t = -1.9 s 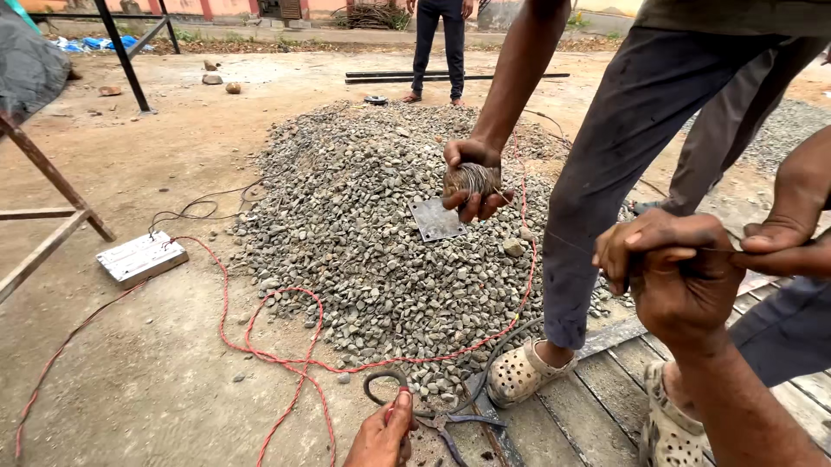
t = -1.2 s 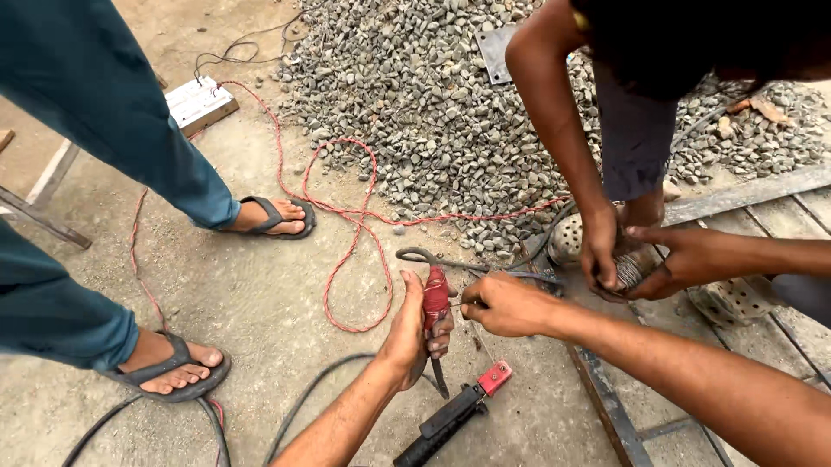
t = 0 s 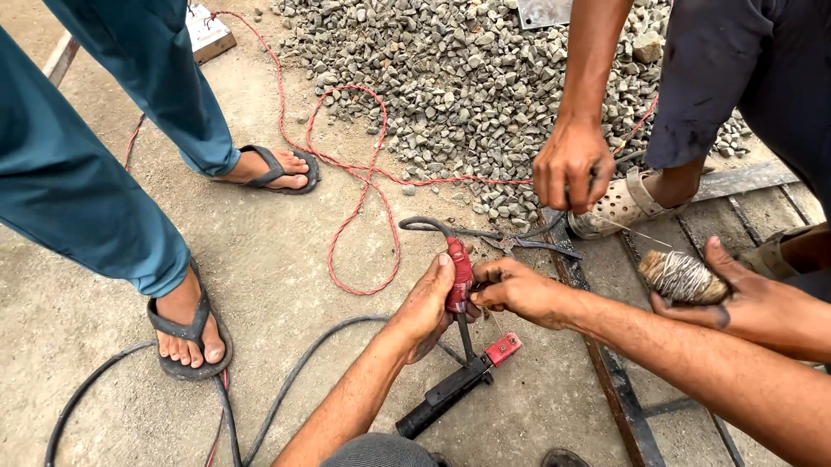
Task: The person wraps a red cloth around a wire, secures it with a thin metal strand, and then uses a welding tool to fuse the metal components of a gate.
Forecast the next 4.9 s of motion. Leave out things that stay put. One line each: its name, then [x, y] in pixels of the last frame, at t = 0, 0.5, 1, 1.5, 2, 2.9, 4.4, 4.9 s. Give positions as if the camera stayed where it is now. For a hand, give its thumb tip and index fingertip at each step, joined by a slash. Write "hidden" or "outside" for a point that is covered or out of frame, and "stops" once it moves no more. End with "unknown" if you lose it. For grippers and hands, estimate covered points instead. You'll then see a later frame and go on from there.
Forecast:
black cable with red cloth wrap: [458, 274] [464, 270] [464, 269] [457, 277] [448, 273] [475, 290] [440, 269] [440, 270]
thin metal strand: [473, 284] [466, 277] [463, 279] [463, 290] [454, 283] [475, 300] [440, 282] [442, 283]
left hand: [446, 258]/[472, 256] [453, 286]/[455, 261] [455, 296]/[462, 293] [460, 299]/[480, 306] [450, 296]/[463, 305] [462, 312]/[470, 315] [436, 297]/[438, 286] [438, 301]/[438, 284]
right hand: [471, 299]/[467, 301] [463, 290]/[458, 287] [462, 292]/[464, 292] [466, 311]/[466, 275] [456, 297]/[446, 288] [452, 304]/[440, 280] [447, 306]/[452, 292] [456, 311]/[449, 301]

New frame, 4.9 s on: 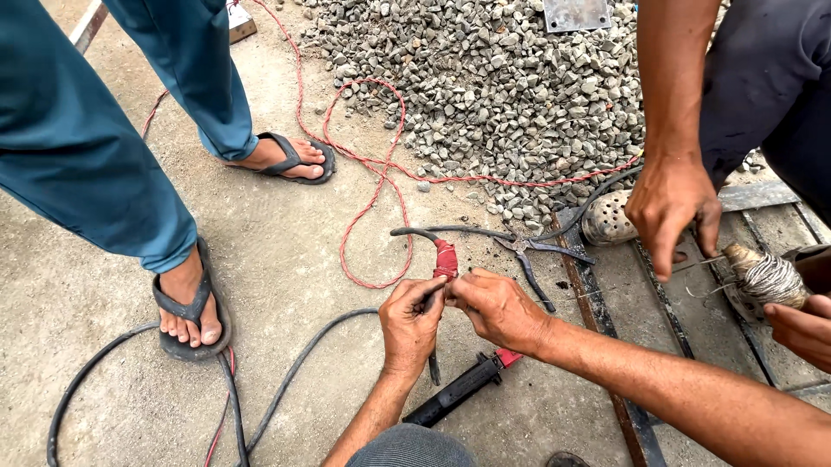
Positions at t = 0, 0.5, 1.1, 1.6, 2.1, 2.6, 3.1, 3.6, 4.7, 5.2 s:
black cable with red cloth wrap: [447, 262] [444, 267] [424, 275] [424, 269] [436, 276] [441, 279] [434, 277] [437, 269] [440, 269] [434, 264]
thin metal strand: [448, 276] [449, 293] [457, 298] [457, 290] [460, 305] [460, 293] [432, 295] [421, 279] [442, 275] [438, 280]
left hand: [442, 293]/[444, 276] [442, 289]/[431, 277] [434, 300]/[436, 277] [432, 292]/[429, 277] [451, 300]/[441, 281] [455, 306]/[446, 280] [449, 307]/[449, 290] [435, 289]/[452, 286] [424, 287]/[440, 279] [429, 285]/[444, 278]
right hand: [461, 305]/[455, 295] [451, 307]/[459, 299] [467, 293]/[469, 308] [457, 324]/[468, 291] [466, 318]/[472, 310] [464, 336]/[466, 324] [445, 295]/[436, 280] [436, 281]/[425, 263] [431, 270]/[422, 255] [432, 271]/[435, 232]

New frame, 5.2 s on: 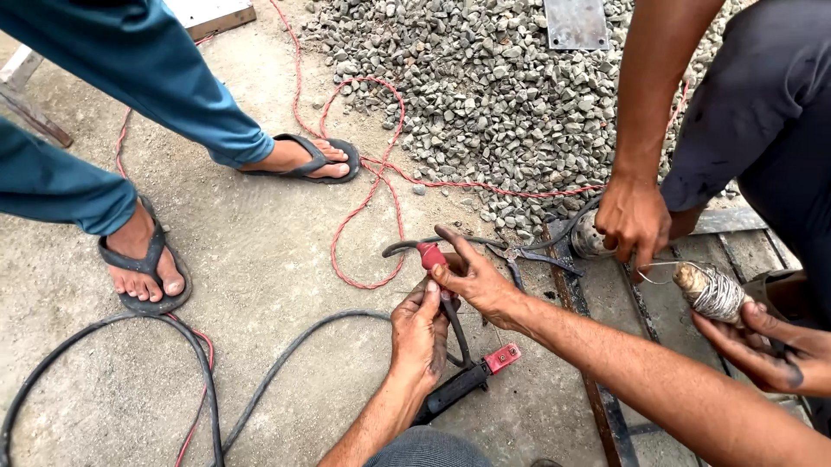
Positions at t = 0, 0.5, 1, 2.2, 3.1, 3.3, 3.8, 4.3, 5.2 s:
thin metal strand: [438, 279] [433, 284] [446, 285] [446, 284] [445, 281] [445, 289] [448, 287] [450, 288] [454, 299]
left hand: [429, 284]/[443, 278] [424, 274]/[433, 267] [437, 283]/[435, 255] [439, 297]/[429, 258] [439, 297]/[427, 261] [438, 296]/[427, 259] [444, 303]/[435, 267] [444, 302]/[434, 282] [440, 288]/[441, 285]
right hand: [435, 270]/[437, 232] [443, 292]/[457, 298] [454, 292]/[448, 275] [464, 276]/[458, 287] [452, 284]/[459, 277] [454, 297]/[458, 289] [455, 290]/[455, 277] [459, 291]/[470, 282] [470, 307]/[470, 303]

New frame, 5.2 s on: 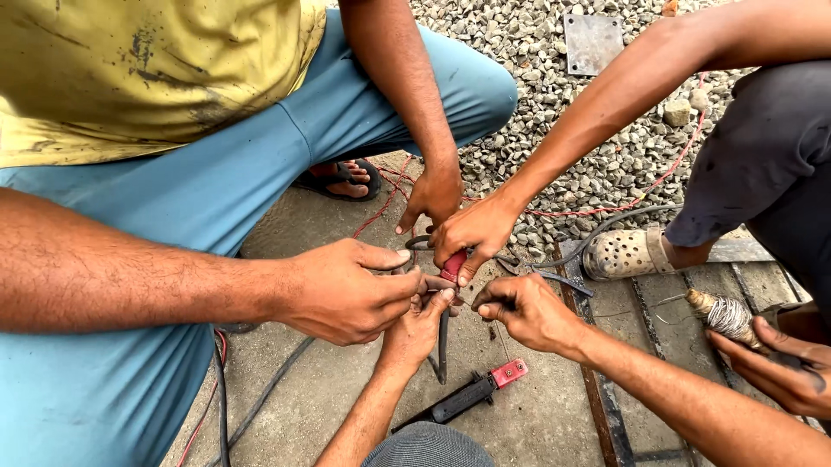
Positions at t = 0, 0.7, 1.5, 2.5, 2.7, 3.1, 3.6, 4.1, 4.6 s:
black cable with red cloth wrap: [453, 269] [458, 277] [476, 283] [436, 310] [417, 299] [406, 282] [423, 310] [381, 301] hidden
thin metal strand: [465, 304] [460, 300] [476, 303] [486, 224] [478, 240] [463, 268] [447, 299] [625, 300] [626, 252]
left hand: [451, 293]/[452, 290] [442, 309]/[453, 294] [482, 316]/[470, 278] [385, 259]/[401, 256] [395, 263]/[409, 266] [392, 271]/[407, 283] [376, 283]/[402, 300] [737, 326]/[761, 318] [696, 266]/[725, 254]
right hand: [481, 312]/[480, 308] [483, 327]/[466, 310] [504, 318]/[496, 312] [420, 273]/[418, 255] [409, 263]/[403, 239] [429, 343]/[420, 334] [407, 316]/[395, 321] [621, 315]/[642, 303] [620, 264]/[634, 238]

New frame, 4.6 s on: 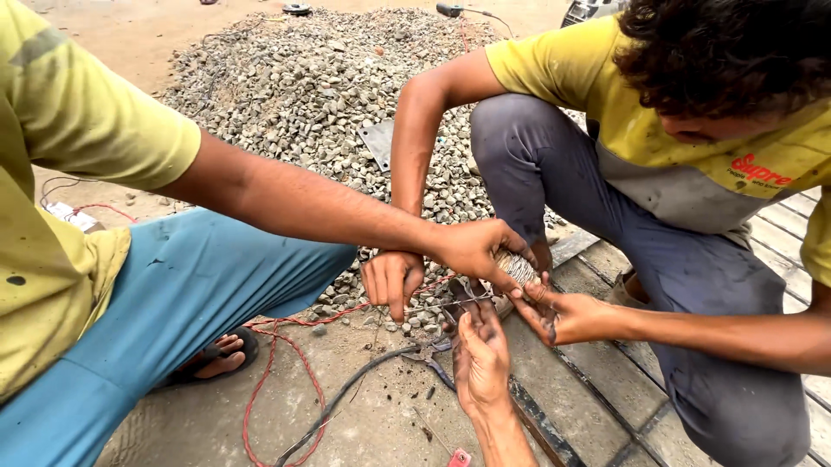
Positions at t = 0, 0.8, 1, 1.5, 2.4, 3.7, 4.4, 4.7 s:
thin metal strand: [467, 301] hidden hidden hidden [459, 342] [386, 397] [378, 405] [380, 407]
left hand: [514, 293]/[533, 270] [296, 38]/[329, 53] [314, 314]/[330, 305] [299, 412]/[314, 403] [231, 435]/[249, 419] [210, 456]/[235, 434] [202, 459]/[233, 435] outside/[230, 445]
right hand: [466, 315]/[470, 285] [488, 322]/[510, 303] [469, 320]/[459, 311] [543, 294]/[549, 276] [439, 348]/[461, 313] [376, 403]/[376, 384] [370, 410]/[369, 395] [371, 411]/[370, 398]

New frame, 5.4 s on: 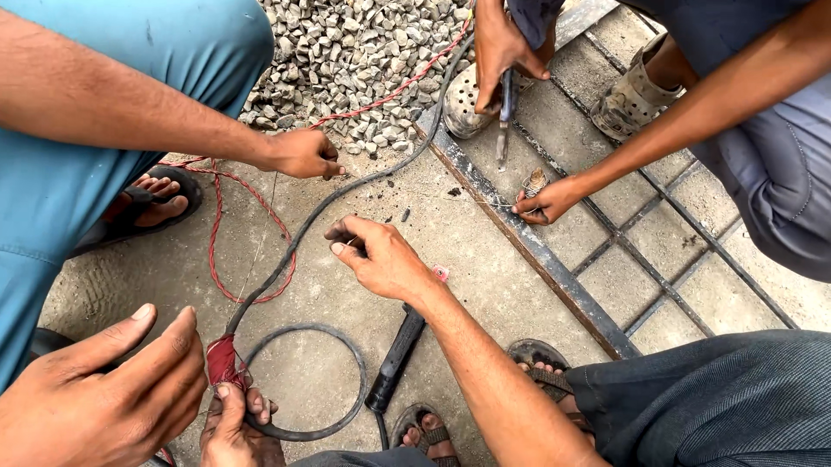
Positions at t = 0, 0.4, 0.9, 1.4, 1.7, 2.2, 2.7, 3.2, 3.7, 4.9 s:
black cable with red cloth wrap: [223, 362] [230, 355] [233, 350] stops
thin metal strand: [345, 244] [337, 252] [340, 250] [336, 252] [337, 253] [338, 253] [335, 258] [360, 250] hidden hidden
left hand: [148, 354]/[177, 335] [160, 354]/[179, 328] [146, 344]/[175, 325] [229, 369]/[251, 365] [231, 368]/[251, 363] stops
right hand: [334, 251]/[333, 238] [327, 258]/[324, 245] [327, 257]/[326, 244] [324, 259]/[323, 246] [325, 259]/[323, 246] [326, 260]/[324, 250] [324, 265]/[322, 253] [346, 255]/[343, 246] [398, 235]/[419, 211] [267, 366]/[250, 337]

